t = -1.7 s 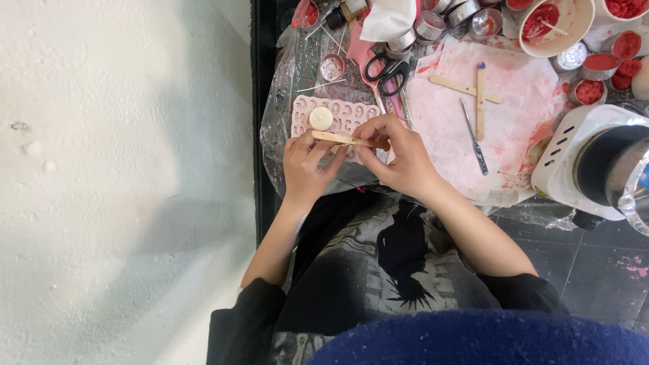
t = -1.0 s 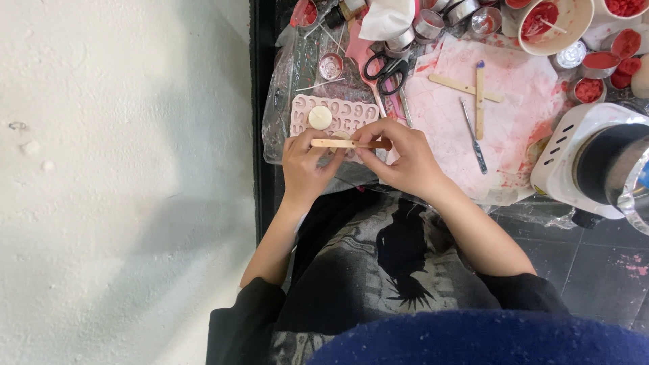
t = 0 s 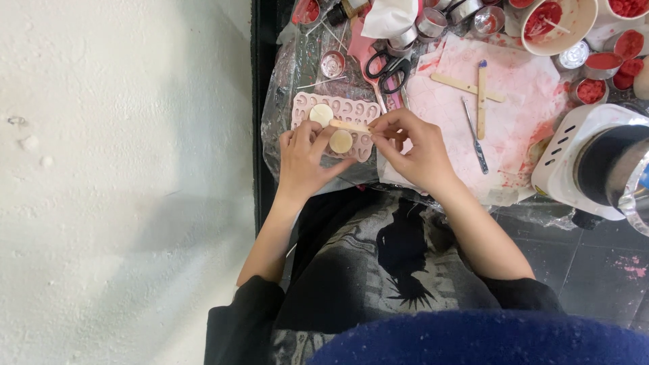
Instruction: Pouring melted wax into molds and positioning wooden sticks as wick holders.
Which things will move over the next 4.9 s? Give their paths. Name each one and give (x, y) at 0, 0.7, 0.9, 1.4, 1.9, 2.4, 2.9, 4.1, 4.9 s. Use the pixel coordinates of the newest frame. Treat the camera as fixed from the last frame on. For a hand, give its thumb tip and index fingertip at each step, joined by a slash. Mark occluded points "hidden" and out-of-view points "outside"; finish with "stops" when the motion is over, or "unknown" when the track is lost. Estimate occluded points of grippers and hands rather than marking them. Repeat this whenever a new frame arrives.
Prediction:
wooden wick-holder stick: (365, 129) (372, 113) (335, 118) (321, 134) (327, 123) (313, 136) stops
cream tealight candle with long wick: (341, 142) (320, 147) (313, 145) (309, 140) (308, 138) (308, 142) hidden (305, 137) (305, 137)
left hand: (353, 162)/(336, 127) (333, 157)/(319, 132) (327, 153)/(314, 130) (327, 148)/(300, 125) (322, 144)/(315, 134) (317, 144)/(309, 140) (319, 145)/(312, 138) (291, 145)/(284, 134) (293, 143)/(287, 130)
right hand: (375, 137)/(380, 130) (367, 131)/(351, 118) (338, 138)/(321, 123) (325, 151)/(307, 133) (346, 136)/(326, 113) (325, 147)/(321, 126) (325, 147)/(321, 129) (329, 145)/(325, 134) (330, 144)/(324, 131)

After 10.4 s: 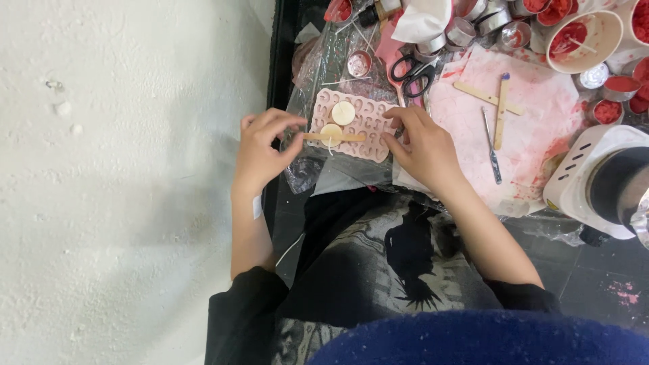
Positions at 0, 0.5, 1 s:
left hand: (301, 133)/(302, 120) (327, 154)/(325, 132) (324, 146)/(326, 129)

